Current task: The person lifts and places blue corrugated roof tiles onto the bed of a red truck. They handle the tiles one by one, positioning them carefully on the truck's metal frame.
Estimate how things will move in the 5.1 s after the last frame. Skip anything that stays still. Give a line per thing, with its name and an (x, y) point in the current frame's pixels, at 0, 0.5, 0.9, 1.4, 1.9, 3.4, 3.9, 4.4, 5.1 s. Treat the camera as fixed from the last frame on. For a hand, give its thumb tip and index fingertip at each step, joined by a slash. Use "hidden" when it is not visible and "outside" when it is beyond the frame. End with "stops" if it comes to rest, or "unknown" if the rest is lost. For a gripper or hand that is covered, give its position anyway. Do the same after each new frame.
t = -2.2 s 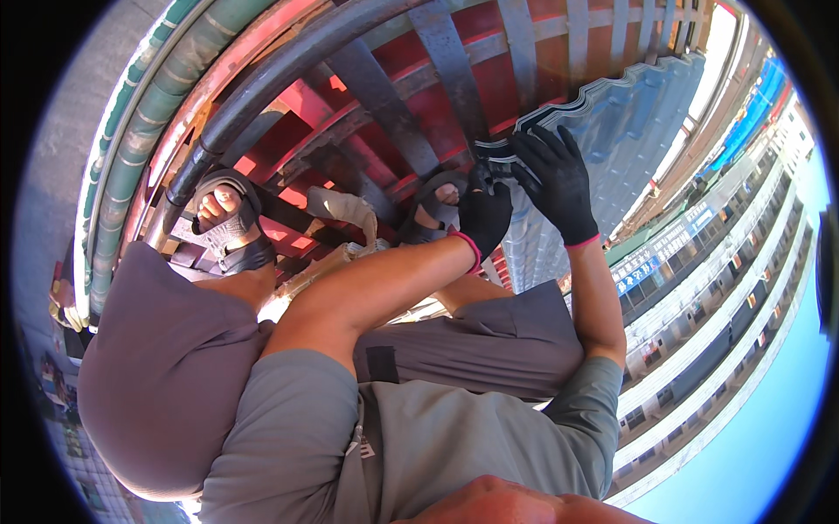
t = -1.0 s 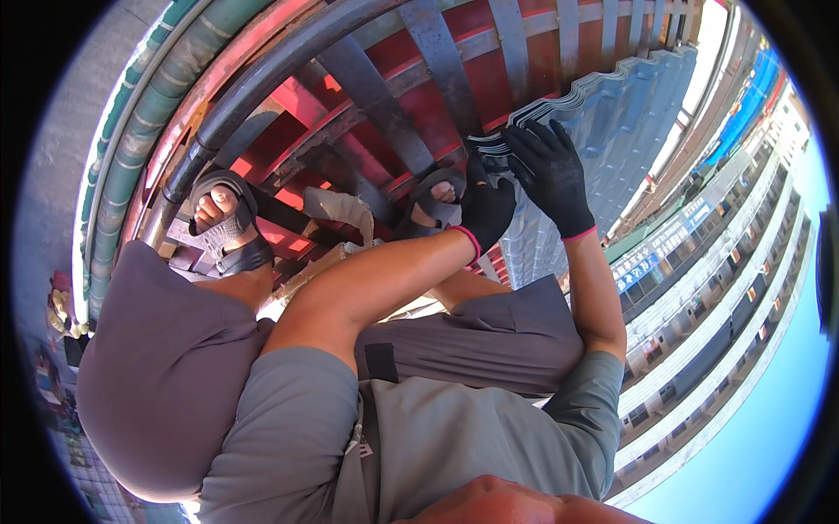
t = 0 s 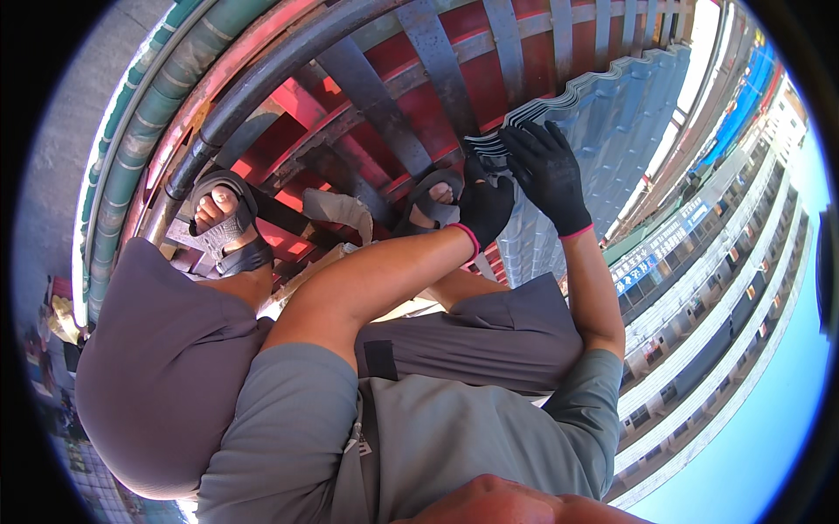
stack of blue corrugated roof tiles: (604, 151) (604, 151) (604, 152) (605, 152) (613, 152) (637, 176) (625, 181) (633, 186) (608, 170)
left hand: (502, 177)/(482, 154) (503, 178)/(481, 154) (505, 180)/(479, 153) (505, 184)/(473, 155) (502, 178)/(474, 148) (484, 173)/(488, 159) (477, 170)/(470, 158) (454, 136)/(458, 137) (462, 148)/(475, 145)
right hand: (518, 160)/(507, 135) (517, 160)/(507, 134) (517, 160)/(507, 133) (516, 160)/(507, 134) (516, 161)/(507, 133) (501, 163)/(501, 138) (506, 160)/(504, 139) (502, 156)/(503, 134) (490, 159)/(494, 130)

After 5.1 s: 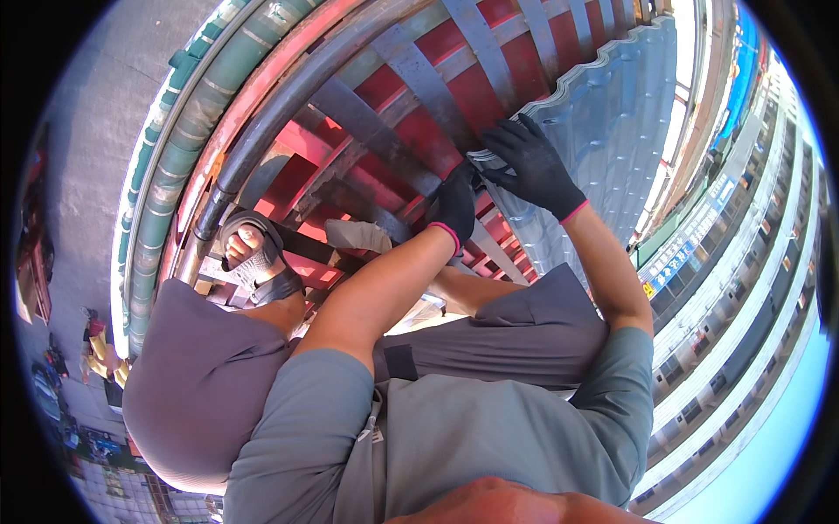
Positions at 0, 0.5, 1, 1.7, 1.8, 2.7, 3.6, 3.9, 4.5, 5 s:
stack of blue corrugated roof tiles: (608, 160) (602, 141) (601, 139) (636, 173) (633, 175) outside stops
left hand: (468, 163)/(481, 158) (497, 188)/(482, 163) (503, 184)/(480, 160) (482, 190)/(481, 183) (475, 201)/(476, 183) (333, 182)/(320, 175) (424, 485)/(418, 467) (408, 506)/(408, 487) (380, 520)/(381, 501) (439, 500)/(444, 483)
right hand: (493, 170)/(492, 141) (501, 168)/(494, 143) (502, 169)/(493, 142) (539, 109)/(550, 87) (529, 116)/(535, 105) (461, 215)/(475, 190) (686, 422)/(674, 397) (662, 482)/(648, 450) unknown

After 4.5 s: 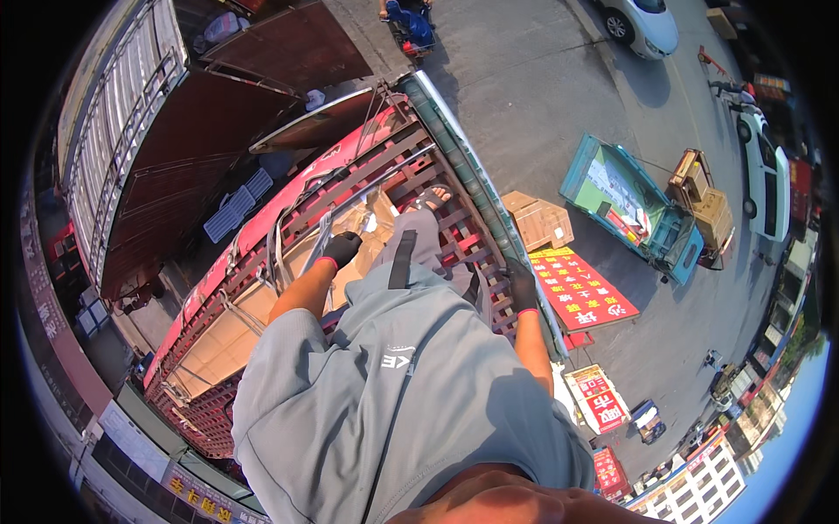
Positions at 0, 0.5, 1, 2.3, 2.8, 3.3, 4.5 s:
left hand: (360, 241)/(359, 244) (377, 283)/(378, 286) (398, 299)/(400, 299) (385, 283)/(381, 273) (377, 264)/(376, 259) (346, 237)/(349, 236) (328, 245)/(332, 246)
right hand: (511, 267)/(505, 261) (518, 221)/(513, 216) (518, 219)/(514, 216) (532, 246)/(527, 245) (526, 251)/(522, 252) (493, 198)/(496, 214) (448, 159)/(450, 162)

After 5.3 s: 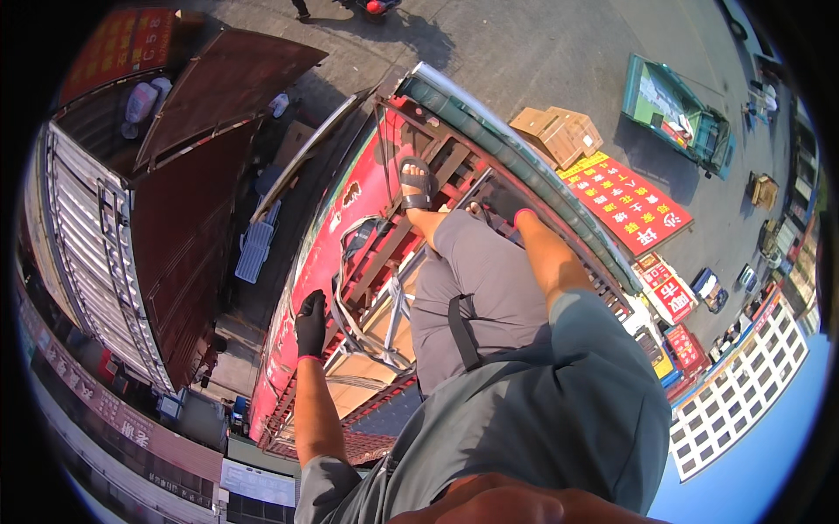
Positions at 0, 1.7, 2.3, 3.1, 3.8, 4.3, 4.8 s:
left hand: (321, 298)/(323, 292) (376, 137)/(379, 136) (380, 138)/(381, 137) (374, 137)/(376, 136) (368, 121)/(377, 129) (371, 127)/(381, 135) (382, 126)/(390, 123)
right hand: (491, 208)/(483, 204) (472, 183)/(469, 184) (478, 193)/(476, 197) (477, 184)/(476, 188) (479, 176)/(482, 178) (480, 180)/(481, 183) (476, 193)/(480, 200)

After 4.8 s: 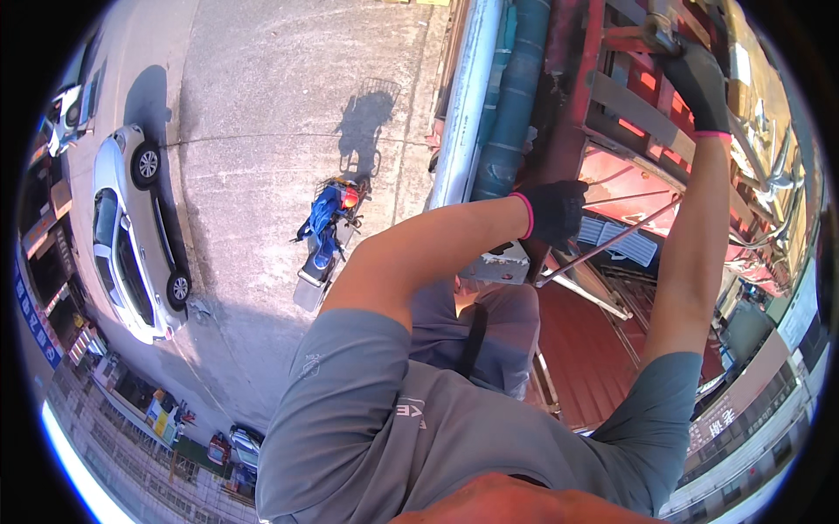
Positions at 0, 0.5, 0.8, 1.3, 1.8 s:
left hand: (565, 241)/(555, 227) (577, 232)/(579, 223) (573, 232)/(586, 212) (558, 225)/(583, 204) (550, 228)/(573, 203)
right hand: (660, 46)/(663, 35) (723, 47)/(728, 38) (686, 30)/(698, 22) (608, 236)/(614, 217) (628, 269)/(632, 248)

